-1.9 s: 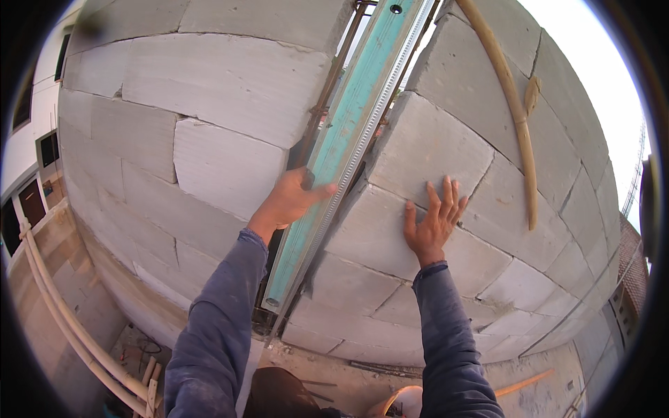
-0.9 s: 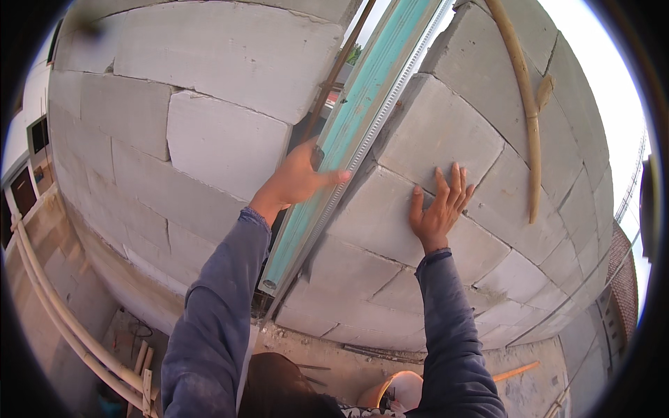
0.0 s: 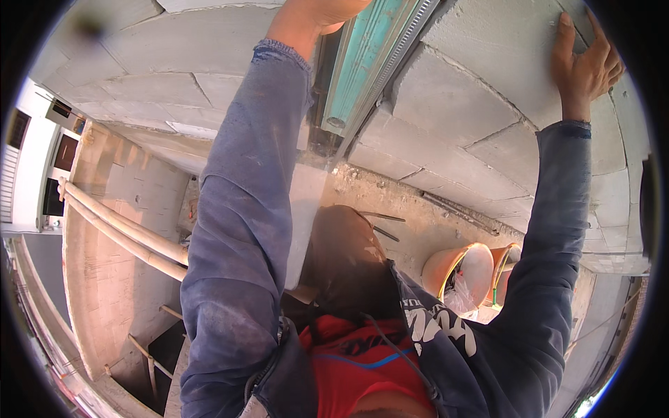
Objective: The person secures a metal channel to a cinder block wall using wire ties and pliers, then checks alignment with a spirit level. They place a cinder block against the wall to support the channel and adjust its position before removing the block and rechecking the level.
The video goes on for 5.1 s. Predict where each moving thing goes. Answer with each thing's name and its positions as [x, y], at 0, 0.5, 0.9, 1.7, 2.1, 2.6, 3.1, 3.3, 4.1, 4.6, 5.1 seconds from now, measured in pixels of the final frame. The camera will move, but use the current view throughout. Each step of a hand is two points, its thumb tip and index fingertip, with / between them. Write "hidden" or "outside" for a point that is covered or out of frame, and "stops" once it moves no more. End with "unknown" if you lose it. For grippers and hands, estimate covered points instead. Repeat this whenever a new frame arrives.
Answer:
turquoise spirit level: [376, 16] [367, 24] [367, 43] [381, 50] [380, 42] [380, 39] [382, 44] [380, 38] [367, 44] [378, 31] [379, 31]
long silver metal channel: [418, 16] [418, 16] [418, 16] [418, 16] [418, 16] [418, 16] [418, 16] [418, 16] outside outside outside
left hand: outside [393, 29]/[381, 1] [376, 78]/[369, 56] [375, 101]/[365, 62] [376, 93]/[368, 56] [376, 85]/[366, 49] [362, 111]/[329, 66] [345, 152]/[308, 115] [370, 119]/[308, 83] [389, 97]/[322, 55] [390, 98]/[325, 56]

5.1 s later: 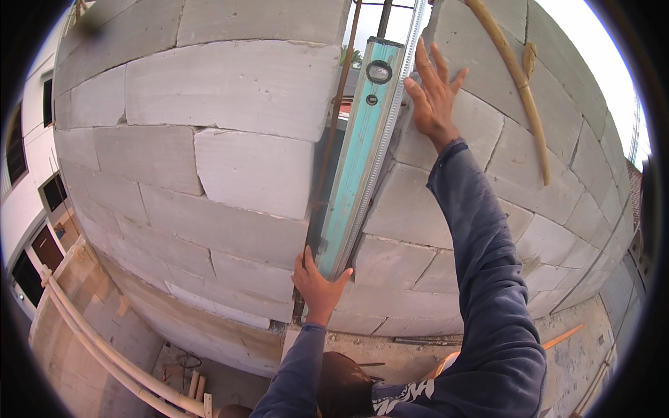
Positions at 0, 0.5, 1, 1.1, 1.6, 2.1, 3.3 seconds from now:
left hand: [350, 271]/[307, 248] [349, 270]/[305, 248] [354, 245]/[313, 217] stops
right hand: [407, 82]/[417, 43] [407, 89]/[417, 51] [405, 87]/[410, 54] stops

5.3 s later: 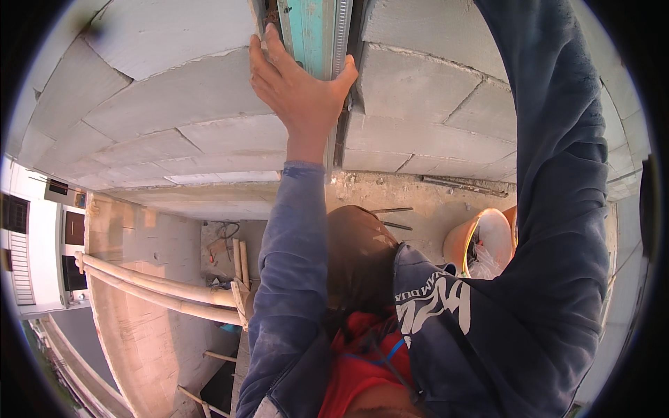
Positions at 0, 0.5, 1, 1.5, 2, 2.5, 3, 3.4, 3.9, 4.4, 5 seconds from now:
turquoise spirit level: [310, 47] [313, 50] [310, 29] [315, 3] [308, 6] [305, 6] [306, 2] [309, 3] [323, 15] [334, 17] [335, 19]
long silver metal channel: [343, 26] [344, 33] outside outside outside outside outside outside outside outside outside
left hand: [347, 62]/[271, 28] [350, 63]/[274, 27] [351, 62]/[276, 31] [345, 62]/[279, 39] [343, 63]/[277, 40] [342, 61]/[278, 40] [342, 61]/[277, 40] [344, 60]/[280, 38] [346, 61]/[284, 44] [348, 60]/[293, 44] [352, 59]/[295, 42]

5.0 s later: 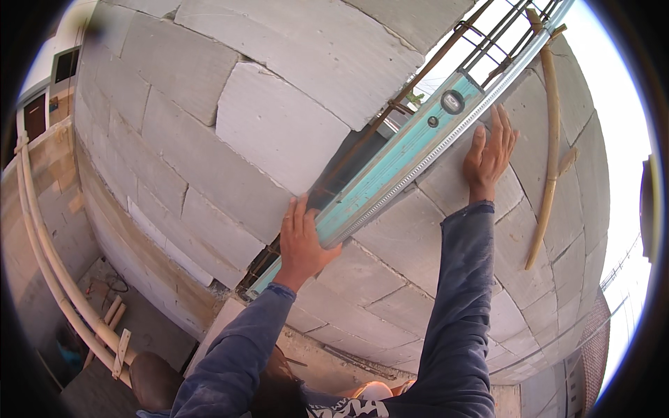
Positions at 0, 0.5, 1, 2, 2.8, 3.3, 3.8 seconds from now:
turquoise spirit level: [345, 212] [346, 212] [342, 215] [340, 210] [327, 208] [311, 230] [242, 262]
long silver metal channel: [401, 185] [401, 184] [396, 190] [390, 188] [309, 226] stops
left hand: [336, 241]/[315, 211] [338, 242]/[315, 210] [341, 244]/[315, 208] [335, 241]/[313, 205] [336, 221]/[322, 207] [334, 221]/[313, 204] [274, 213]/[235, 181]

